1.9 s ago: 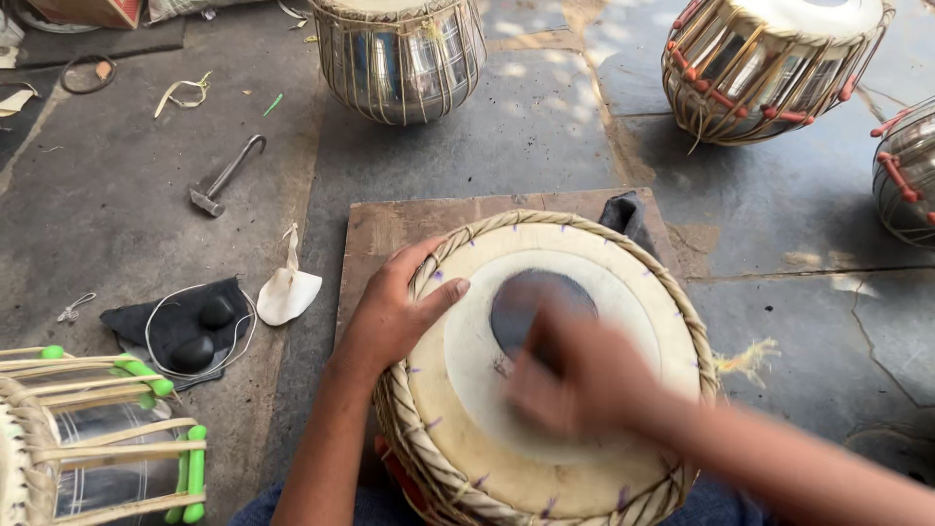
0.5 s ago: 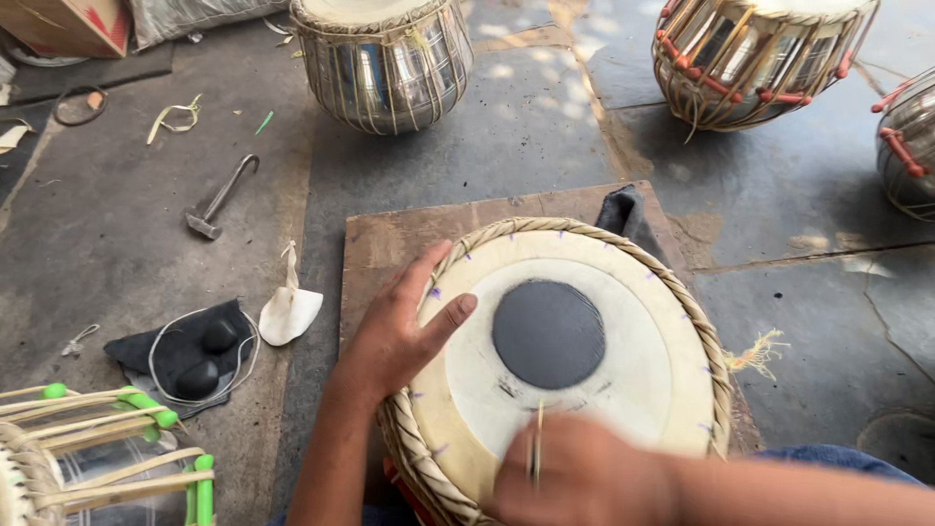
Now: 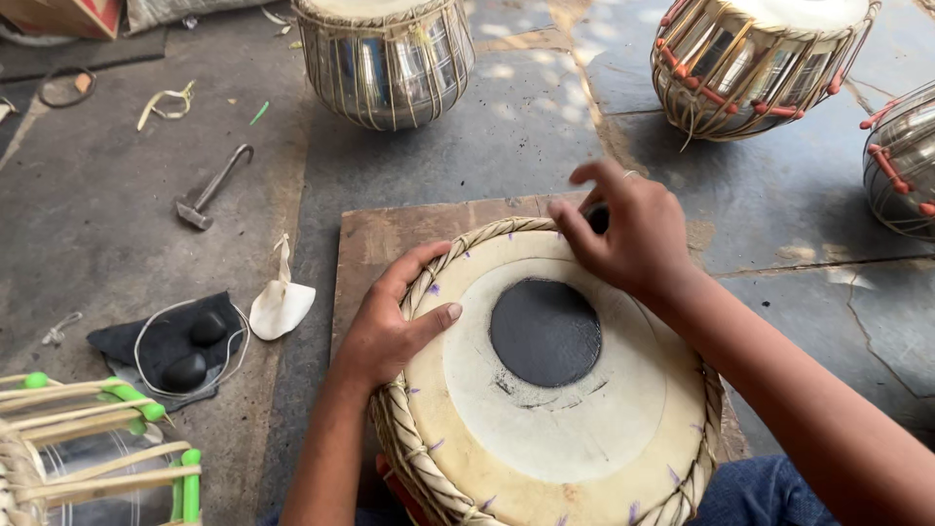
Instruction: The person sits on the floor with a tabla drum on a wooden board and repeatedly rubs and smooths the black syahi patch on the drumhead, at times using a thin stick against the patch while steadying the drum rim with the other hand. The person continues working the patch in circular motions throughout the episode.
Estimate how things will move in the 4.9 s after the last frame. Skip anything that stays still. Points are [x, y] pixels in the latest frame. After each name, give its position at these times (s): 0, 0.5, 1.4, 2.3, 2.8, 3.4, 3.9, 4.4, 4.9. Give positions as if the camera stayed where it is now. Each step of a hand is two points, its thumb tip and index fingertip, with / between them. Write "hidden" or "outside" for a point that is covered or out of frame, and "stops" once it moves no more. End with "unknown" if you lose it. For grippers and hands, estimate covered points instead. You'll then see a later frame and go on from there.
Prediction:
tabla drum with cream head and purple rim marks: [546, 373] [549, 372] [545, 370] [518, 376] [517, 368] [519, 361] stops
smooth black polishing stone: [596, 221] [585, 224] [566, 229] [537, 416] hidden hidden hidden hidden hidden
left hand: [463, 308]/[451, 245] [459, 302]/[444, 248] [446, 281]/[433, 237] [558, 397]/[537, 349] [587, 347]/[571, 354] [531, 303]/[516, 297] [595, 344]/[569, 347] [512, 236]/[475, 229] [579, 334]/[537, 308]
right hand: [509, 366]/[528, 329] [489, 467]/[486, 386] [506, 335]/[518, 317] [688, 320]/[642, 245] [621, 272]/[637, 233] [592, 288]/[595, 245] [588, 296]/[587, 247] [585, 285]/[588, 241] [588, 281]/[599, 247]

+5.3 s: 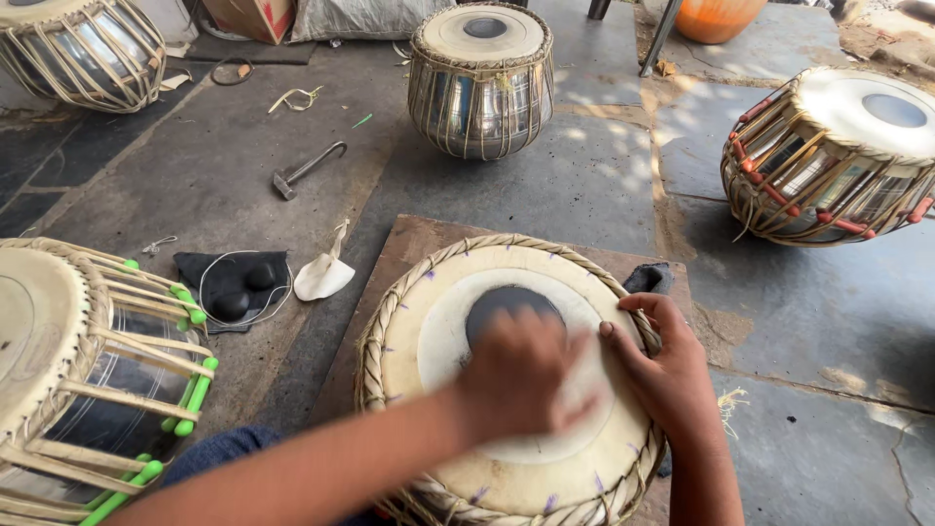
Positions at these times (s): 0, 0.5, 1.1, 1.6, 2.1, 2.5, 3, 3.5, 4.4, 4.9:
left hand: [574, 378]/[546, 342] [583, 419]/[585, 381] [556, 329]/[550, 261] [590, 374]/[582, 291] [542, 286]/[522, 232] [574, 329]/[558, 265] [569, 338]/[549, 310] [589, 339]/[569, 278] [564, 310]/[540, 276] [592, 348]/[572, 327]

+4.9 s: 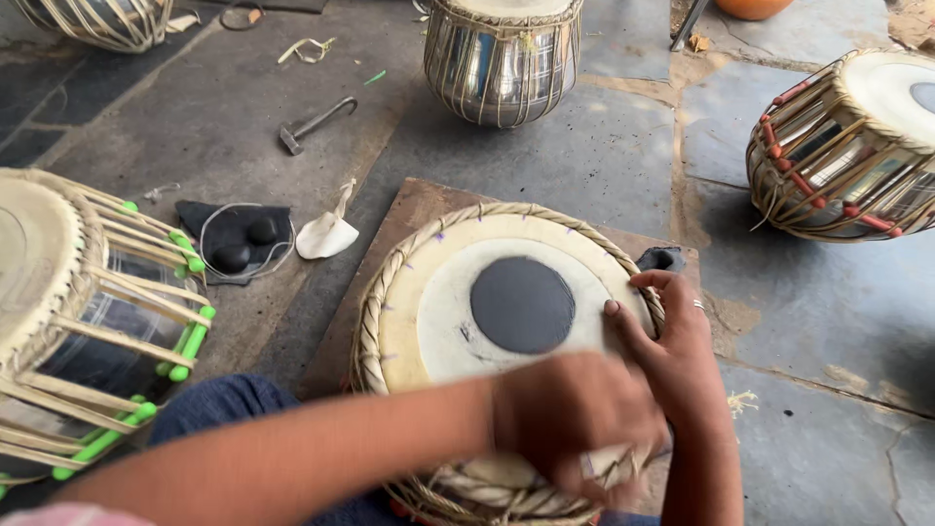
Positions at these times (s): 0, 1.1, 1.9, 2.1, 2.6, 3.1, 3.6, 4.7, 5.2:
tabla drum with cream head and purple rim marks: [508, 355] [515, 363] [538, 390] [529, 379] [530, 383] [543, 386] stops
smooth black polishing stone: hidden hidden hidden hidden [588, 339] [542, 305] hidden hidden hidden
left hand: [600, 323]/[582, 301] [669, 332]/[650, 255] [694, 399]/[697, 328] [666, 393]/[660, 290] [471, 289]/[463, 240] [457, 287]/[451, 244] [460, 300]/[445, 246] [481, 313]/[472, 255] [480, 299]/[472, 250]
right hand: [611, 308]/[635, 283] [634, 314]/[647, 290] [670, 421]/[701, 422] [641, 418]/[689, 366] [559, 339]/[596, 336] [541, 292]/[558, 277] [493, 393]/[515, 387] [481, 415]/[496, 374] [531, 360]/[558, 315]

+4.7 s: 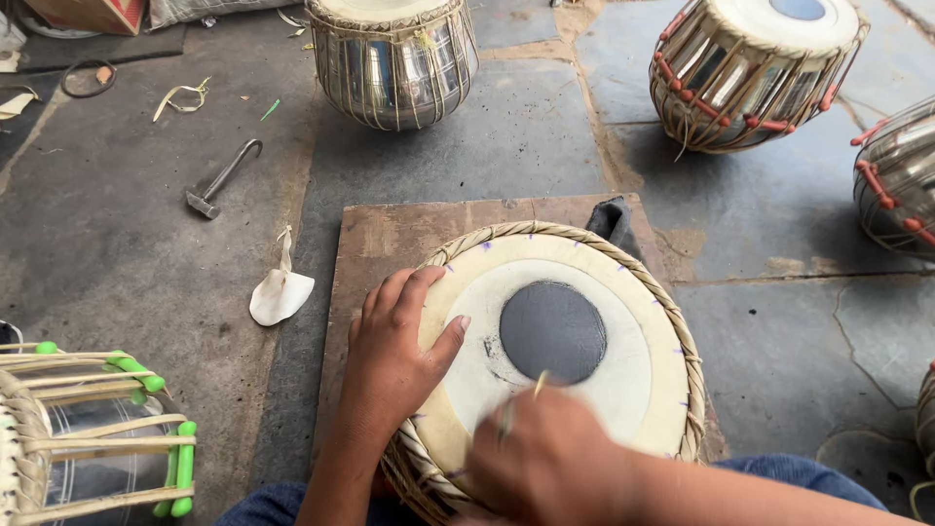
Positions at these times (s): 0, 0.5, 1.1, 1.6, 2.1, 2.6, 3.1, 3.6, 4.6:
tabla drum with cream head and purple rim marks: [544, 373] [542, 374] [534, 379] [531, 377] [521, 372] [505, 361] stops
smooth black polishing stone: hidden hidden [479, 373] [486, 339] [494, 430] hidden hidden hidden hidden
left hand: [461, 326]/[433, 272] [457, 315]/[432, 269] [451, 322]/[426, 281] [447, 320]/[428, 278] [449, 305]/[441, 265] [495, 242]/[483, 239] [593, 309]/[549, 233] [593, 317]/[551, 200] [639, 391]/[620, 295]
right hand: [497, 428]/[498, 384] [525, 357]/[535, 305] [493, 349]/[513, 317] [490, 317]/[525, 299] [460, 461]/[483, 398] [616, 299]/[641, 256] [627, 299]/[624, 273] [633, 298]/[626, 274] [633, 299]/[633, 279]

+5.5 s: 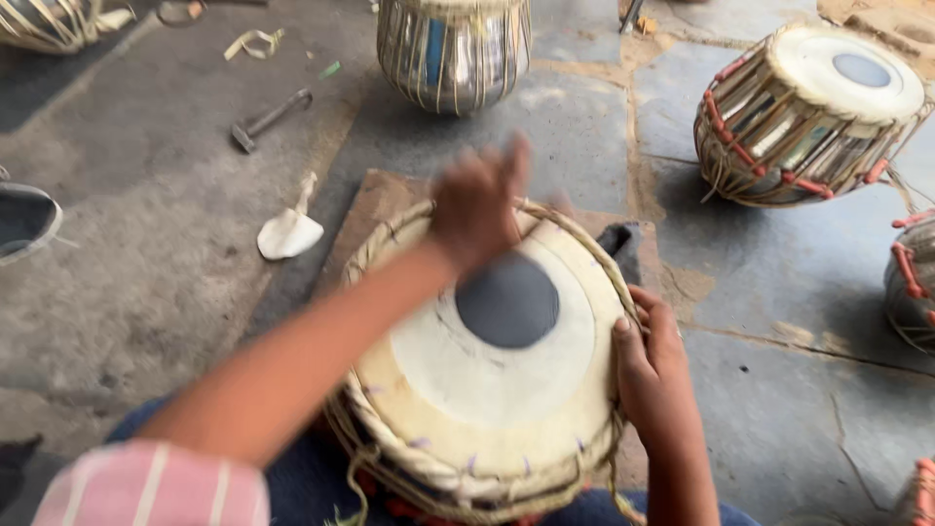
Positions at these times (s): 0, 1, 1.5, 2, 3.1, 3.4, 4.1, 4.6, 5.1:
left hand: [544, 232]/[529, 184] [514, 233]/[497, 178] [574, 422]/[579, 354] [539, 258]/[523, 194] [516, 237]/[487, 170] [571, 302]/[554, 228] [531, 310]/[528, 252] [530, 245]/[532, 180] [550, 291]/[556, 245]
right hand: [623, 316]/[627, 290] [610, 316]/[630, 291] [599, 323]/[630, 298] [605, 322]/[630, 304] [600, 317]/[626, 298] [601, 317]/[628, 298] [599, 318]/[627, 299] [611, 312]/[623, 292] [609, 315]/[629, 297]

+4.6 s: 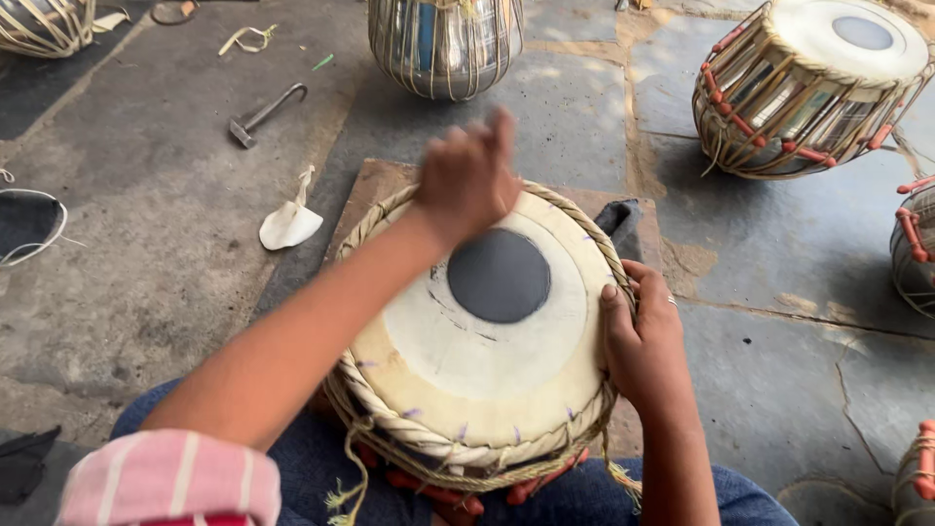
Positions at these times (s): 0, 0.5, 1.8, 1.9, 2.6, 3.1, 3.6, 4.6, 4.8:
tabla drum with cream head and purple rim marks: [482, 336] [479, 326] [479, 324] [479, 324] [479, 324] [479, 324] [479, 324] [505, 341] [502, 336]
smooth black polishing stone: hidden hidden hidden hidden hidden [501, 319] [517, 352] [534, 226] [543, 223]
left hand: [527, 223]/[525, 157] [549, 268]/[552, 222] [485, 224]/[480, 178] [489, 261]/[482, 224] [543, 327]/[572, 248] [524, 502]/[535, 460] [536, 502]/[541, 444] [421, 308]/[412, 259] [418, 307]/[406, 255]
right hand: [610, 286]/[621, 266] [608, 288]/[627, 271] [675, 268]/[674, 267] [920, 302]/[833, 272] [912, 214]/[796, 174] [480, 284]/[485, 305] [567, 296]/[526, 311] [479, 285]/[490, 275] [434, 398]/[451, 380]

